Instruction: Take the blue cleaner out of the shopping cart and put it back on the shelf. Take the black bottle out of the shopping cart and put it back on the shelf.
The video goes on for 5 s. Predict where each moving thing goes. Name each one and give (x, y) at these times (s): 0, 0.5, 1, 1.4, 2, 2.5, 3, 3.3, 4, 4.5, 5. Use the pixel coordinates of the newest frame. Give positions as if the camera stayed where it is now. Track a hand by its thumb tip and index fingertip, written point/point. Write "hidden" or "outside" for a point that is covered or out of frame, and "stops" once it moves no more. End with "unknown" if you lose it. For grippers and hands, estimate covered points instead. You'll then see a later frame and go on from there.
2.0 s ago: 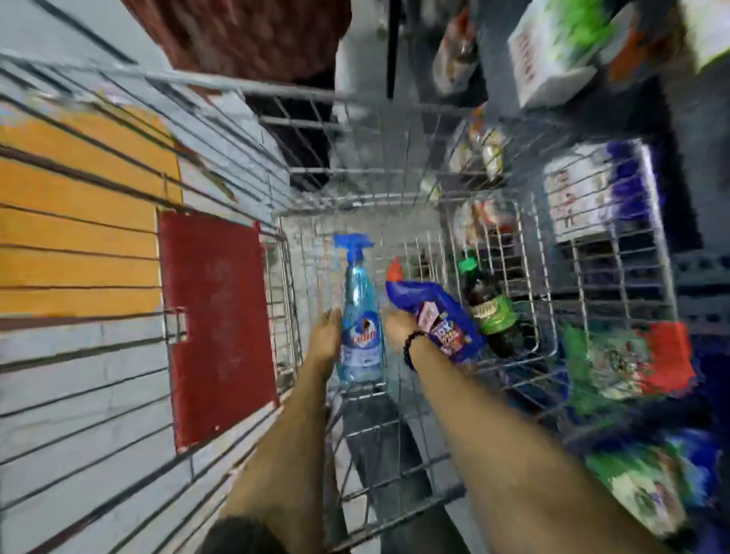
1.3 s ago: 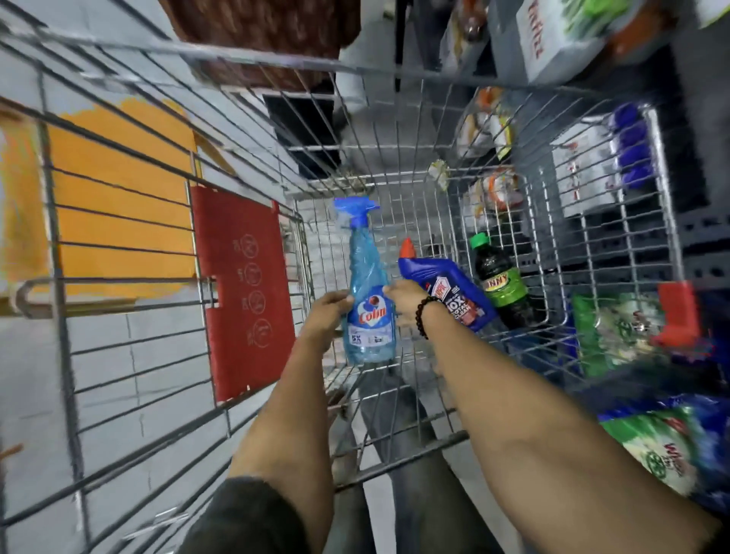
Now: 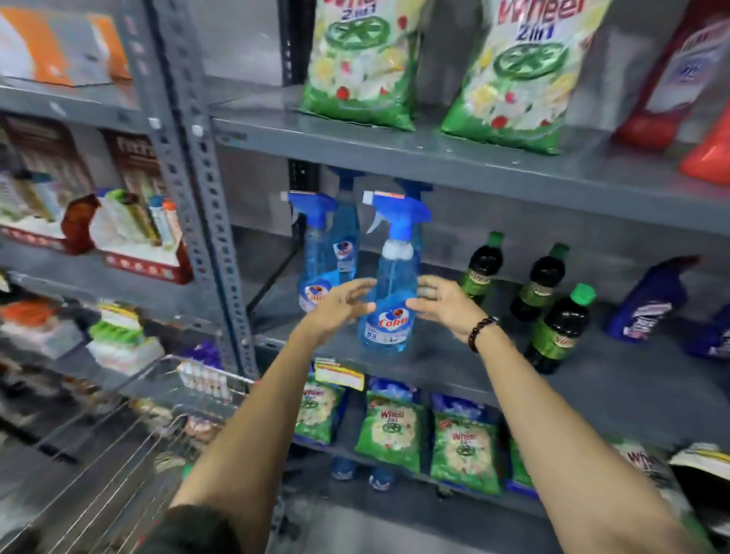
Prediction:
black bottle with green cap: (208, 471) (208, 471) (208, 471) (208, 471) (221, 470) (213, 463) (162, 410) (261, 369) (490, 322) stops
left hand: (376, 306)/(376, 281) (377, 297)/(377, 277) (288, 403)/(289, 394) (118, 518)/(122, 518) (187, 474)/(196, 481) (184, 460)/(183, 459) (138, 365)/(140, 367) (248, 307)/(254, 300) (496, 296)/(499, 279) (494, 307)/(488, 284) (272, 435)/(276, 426)
right hand: (407, 307)/(407, 288) (406, 297)/(403, 280) (327, 370)/(343, 358) (162, 457)/(173, 444) (229, 481)/(236, 463) (228, 483)/(227, 468) (196, 440)/(169, 430) (293, 416)/(267, 386) (479, 356)/(491, 330) (476, 360)/(503, 335) (323, 424)/(339, 384)

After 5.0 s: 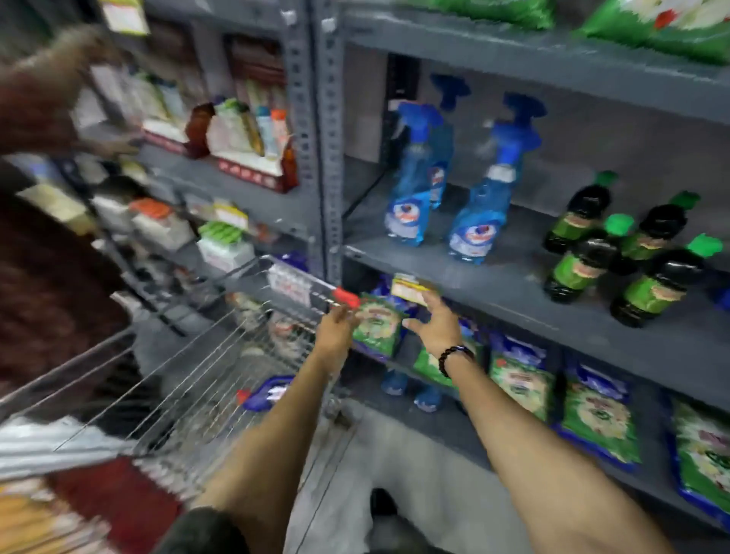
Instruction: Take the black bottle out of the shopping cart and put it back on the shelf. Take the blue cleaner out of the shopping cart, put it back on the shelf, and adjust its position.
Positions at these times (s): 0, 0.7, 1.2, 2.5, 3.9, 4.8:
dark blue Harpic bottle with red cap: (268, 394) (268, 394) (278, 389) outside outside outside
left hand: (359, 323)/(364, 317) (249, 395)/(256, 400) (257, 395)/(265, 391) outside outside outside
right hand: (404, 323)/(420, 295) (273, 370)/(278, 369) (277, 381)/(281, 382) outside outside outside

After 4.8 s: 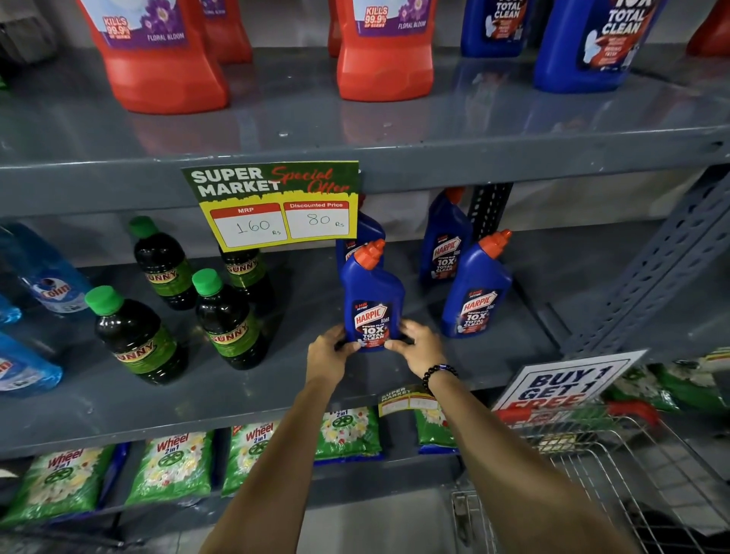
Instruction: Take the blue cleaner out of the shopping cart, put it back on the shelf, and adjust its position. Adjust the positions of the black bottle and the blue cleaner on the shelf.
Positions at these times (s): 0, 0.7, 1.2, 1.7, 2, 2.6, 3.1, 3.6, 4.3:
left hand: (360, 343)/(352, 326) (359, 343)/(351, 326) (359, 346)/(349, 328) (433, 360)/(421, 354) (451, 341)/(439, 326) (454, 327)/(447, 326) (453, 330)/(443, 324) (374, 376)/(372, 369) (152, 400)/(133, 390)
right hand: (384, 343)/(391, 320) (385, 343)/(390, 321) (386, 343)/(391, 321) (471, 345)/(485, 328) (471, 341)/(481, 323) (475, 329)/(485, 319) (474, 331)/(484, 318) (428, 366)/(435, 353) (216, 374)/(272, 341)

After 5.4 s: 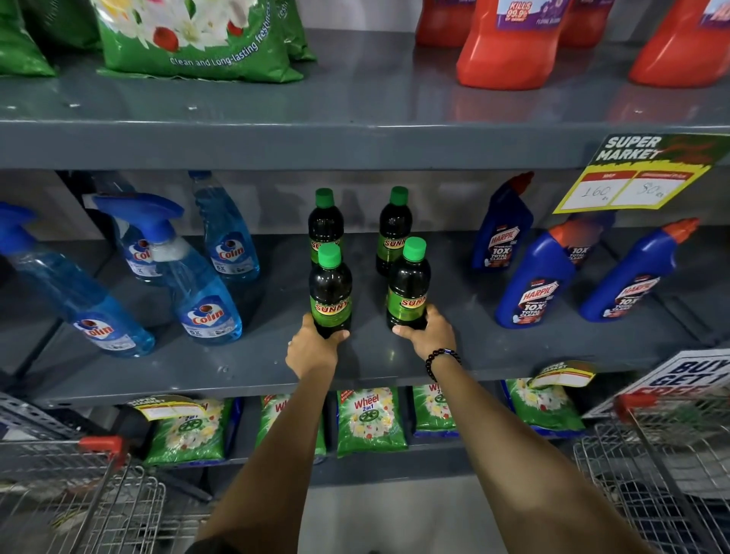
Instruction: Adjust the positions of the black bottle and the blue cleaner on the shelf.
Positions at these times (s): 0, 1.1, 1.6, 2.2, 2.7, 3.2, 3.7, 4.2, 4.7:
left hand: (346, 330)/(318, 325) (347, 329)/(316, 325) (340, 338)/(309, 323) (173, 389)/(157, 382) (117, 365)/(97, 344) (113, 356)/(106, 322) stops
right hand: (393, 329)/(413, 311) (388, 327)/(414, 313) (390, 338)/(418, 317) (270, 372)/(301, 341) (216, 351)/(256, 311) (212, 345)/(229, 324) (211, 348)/(228, 327) stops

